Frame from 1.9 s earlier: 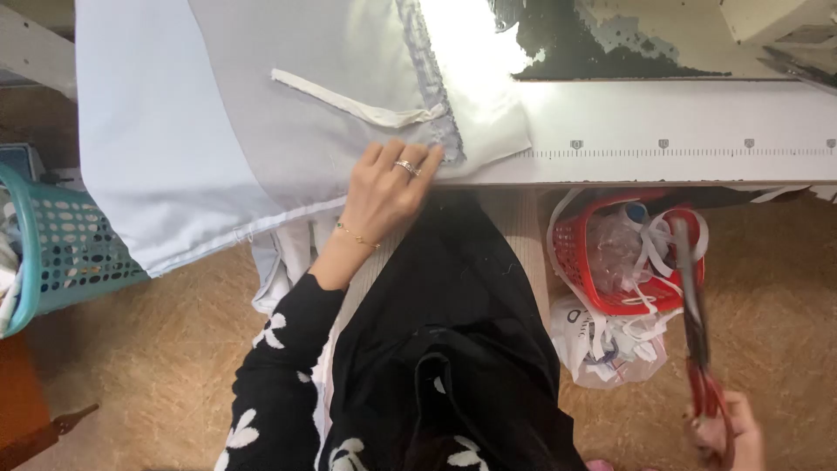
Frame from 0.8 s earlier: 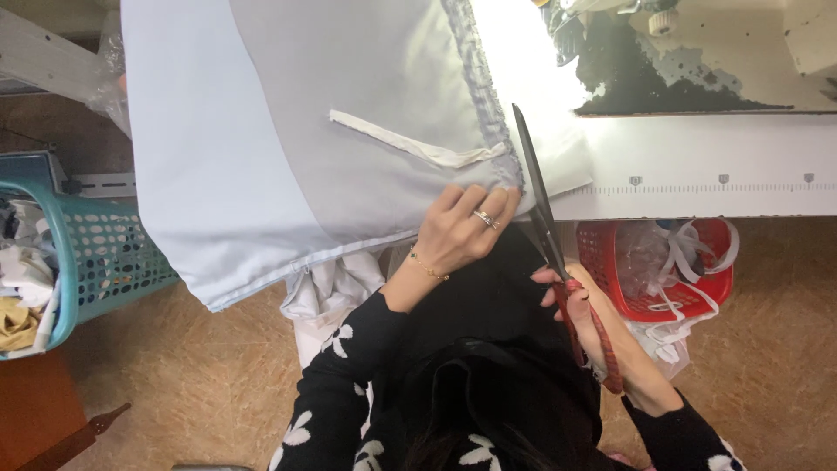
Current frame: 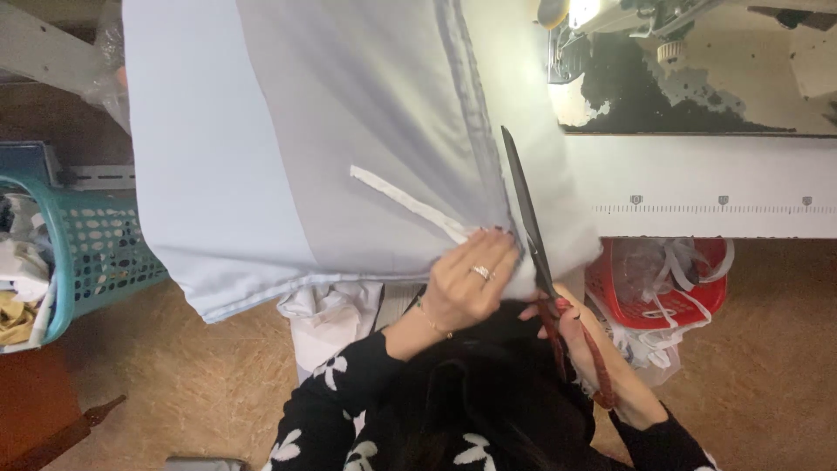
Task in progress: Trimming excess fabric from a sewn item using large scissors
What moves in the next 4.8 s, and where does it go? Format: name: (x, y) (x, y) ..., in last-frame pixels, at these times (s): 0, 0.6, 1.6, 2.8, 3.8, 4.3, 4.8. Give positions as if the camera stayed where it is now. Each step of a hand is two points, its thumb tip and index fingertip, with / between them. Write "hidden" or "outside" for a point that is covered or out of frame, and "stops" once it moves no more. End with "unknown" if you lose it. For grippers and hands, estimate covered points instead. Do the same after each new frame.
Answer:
large red-handled scissors: (545, 277) (544, 312) (548, 300) (552, 269) (582, 297) (583, 308) (567, 290)
blue and grey padded fabric cover with ties: (333, 150) (334, 171) (349, 188) (366, 192) (353, 189) (358, 208) (353, 195)
left hand: (515, 249)/(521, 249) (495, 324)/(519, 301) (506, 389)/(537, 368) (539, 444)/(547, 441) (165, 267)/(167, 266) (521, 239)/(529, 229) (534, 268)/(537, 266)
right hand: (569, 316)/(524, 297) (569, 361)/(538, 353) (571, 351)/(550, 312) (578, 307)/(531, 301) (607, 325)/(586, 337) (620, 355)/(592, 352) (615, 332)/(552, 319)

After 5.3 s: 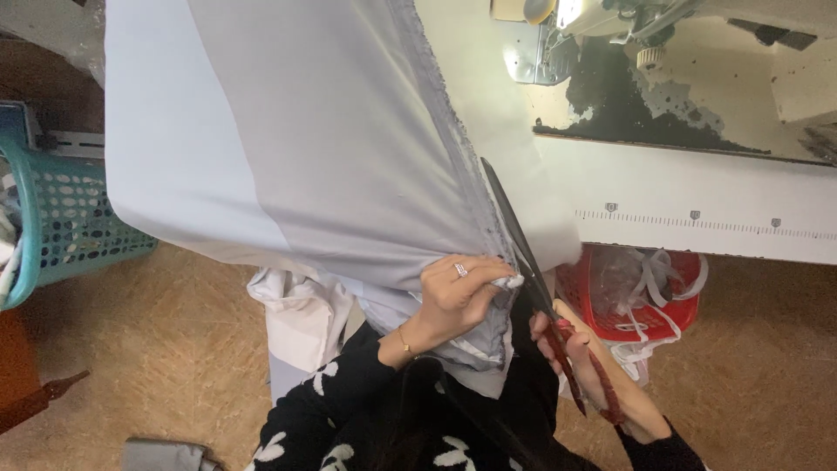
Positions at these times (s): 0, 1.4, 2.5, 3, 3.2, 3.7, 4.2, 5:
large red-handled scissors: (540, 290) (528, 267) (542, 276) (536, 297) (540, 304) (539, 302) (541, 290) (541, 266)
blue and grey padded fabric cover with ties: (320, 170) (324, 186) (319, 184) (322, 193) (326, 190) (326, 190) (333, 188) (345, 188)
left hand: (502, 274)/(512, 277) (554, 418)/(558, 413) (467, 195)/(468, 184) (518, 334)/(524, 332) (520, 336)/(525, 334) (540, 377)/(536, 377) (551, 416)/(544, 419) (553, 453)/(558, 456)
right hand: (572, 326)/(540, 334) (558, 303)/(520, 272) (599, 296)/(528, 303) (561, 345)/(522, 323) (561, 348)/(520, 334) (561, 346)/(540, 311) (568, 335)/(535, 332) (567, 300)/(523, 305)

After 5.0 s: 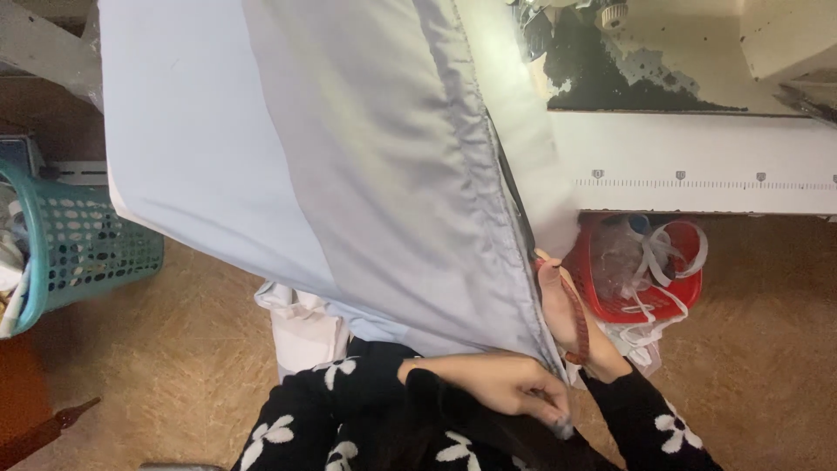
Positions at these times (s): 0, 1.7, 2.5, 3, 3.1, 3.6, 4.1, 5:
large red-handled scissors: (527, 233) (546, 260) (542, 263) (552, 274) (549, 270) (559, 276) (542, 276) (551, 301)
blue and grey padded fabric cover with ties: (333, 177) (318, 168) (321, 168) (321, 173) (318, 174) (320, 180) (322, 183) (328, 184)
left hand: (554, 417)/(561, 421) (495, 229)/(504, 221) (511, 264)/(515, 257) (524, 284)/(528, 281) (528, 283)/(531, 282) (525, 282)/(527, 279) (521, 286)/(528, 280) (525, 280)/(524, 280)
right hand: (552, 259)/(514, 275) (601, 295)/(538, 299) (579, 306)/(541, 310) (594, 317)/(550, 318) (593, 319)/(561, 323) (610, 320)/(556, 318) (582, 320)/(544, 317) (587, 350)/(558, 340)

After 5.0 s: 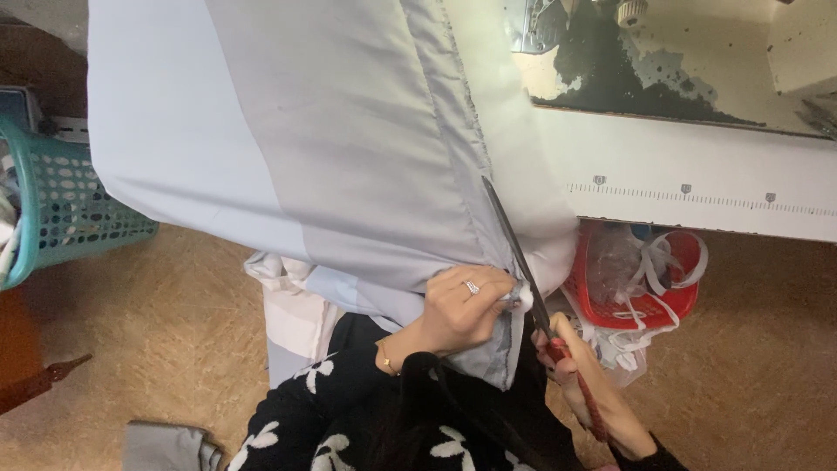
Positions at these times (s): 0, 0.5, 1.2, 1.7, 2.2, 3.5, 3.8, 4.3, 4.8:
large red-handled scissors: (539, 307) (531, 292) (516, 286) (518, 291) (521, 279) (509, 262) (519, 280) (515, 257) (508, 234)
left hand: (511, 288)/(511, 288) (505, 306)/(504, 305) (515, 356)/(513, 353) (532, 404)/(524, 401) (548, 437)/(550, 435) (460, 259)/(483, 255) (485, 291)/(498, 281) (500, 329)/(512, 323) (503, 364)/(515, 360)
right hand: (569, 362)/(542, 347) (572, 340)/(526, 335) (546, 338)/(511, 322) (548, 339)/(520, 332) (556, 325)/(524, 307) (541, 300)/(507, 287) (542, 316)/(517, 317) (529, 295)/(511, 292) (531, 275)/(514, 280)

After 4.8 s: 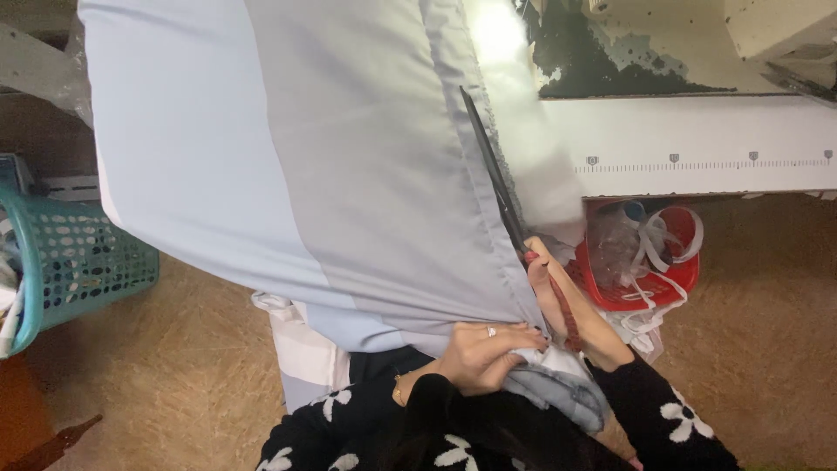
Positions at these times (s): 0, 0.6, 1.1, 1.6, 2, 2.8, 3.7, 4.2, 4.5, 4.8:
large red-handled scissors: (513, 225) (507, 228) (562, 261) (561, 260) (558, 261) (521, 227) (490, 204) (461, 201) (462, 207) (455, 201)
blue and grey padded fabric cover with ties: (314, 183) (315, 187) (329, 206) (327, 200) (324, 193) (311, 193) (303, 193) (303, 207) (299, 209) (295, 224)
left hand: (528, 349)/(538, 345) (113, 129)/(68, 127) (178, 266)/(174, 262) unknown
right hand: (542, 260)/(524, 270) (536, 251)/(522, 272) (596, 290)/(578, 304) (600, 289)/(579, 305) (592, 291)/(582, 306) (538, 257)/(516, 265) (518, 226)/(503, 252) (482, 226)/(456, 244) (484, 234)/(475, 258) (471, 229)/(451, 248)

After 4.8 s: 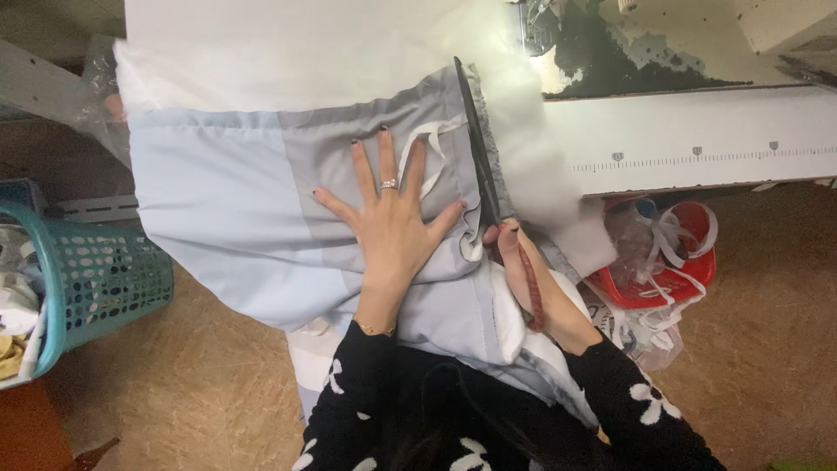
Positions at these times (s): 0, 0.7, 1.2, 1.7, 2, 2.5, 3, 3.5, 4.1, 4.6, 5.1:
large red-handled scissors: (490, 199) (484, 192) (482, 192) (566, 221) (717, 202) (724, 112) stops
blue and grey padded fabric cover with ties: (333, 229) (332, 232) (332, 235) (329, 241) (335, 235) (335, 234) (335, 238) (325, 155) (325, 12) (350, 83) (355, 152)
strip of white batting and fabric offcut: (543, 183) (543, 183) (543, 183) (628, 177) (581, 249) (564, 236) hidden hidden hidden hidden hidden
left hand: (461, 202)/(420, 137) (470, 164)/(455, 112) (470, 193)/(467, 144) (382, 154)/(392, 111) (183, 124)/(107, 32) (207, 97)/(160, 100) (111, 143)/(116, 114) outside outside outside (122, 132)/(120, 150)
right hand: (513, 224)/(487, 246) (498, 218)/(481, 238) (497, 209)/(475, 239) (607, 251)/(543, 268) (698, 226)/(678, 242) (627, 137)/(647, 116) (360, 113)/(393, 94) (439, 82)/(466, 72) (427, 45)/(445, 41) (518, 105)/(541, 104) (623, 143)/(650, 117)

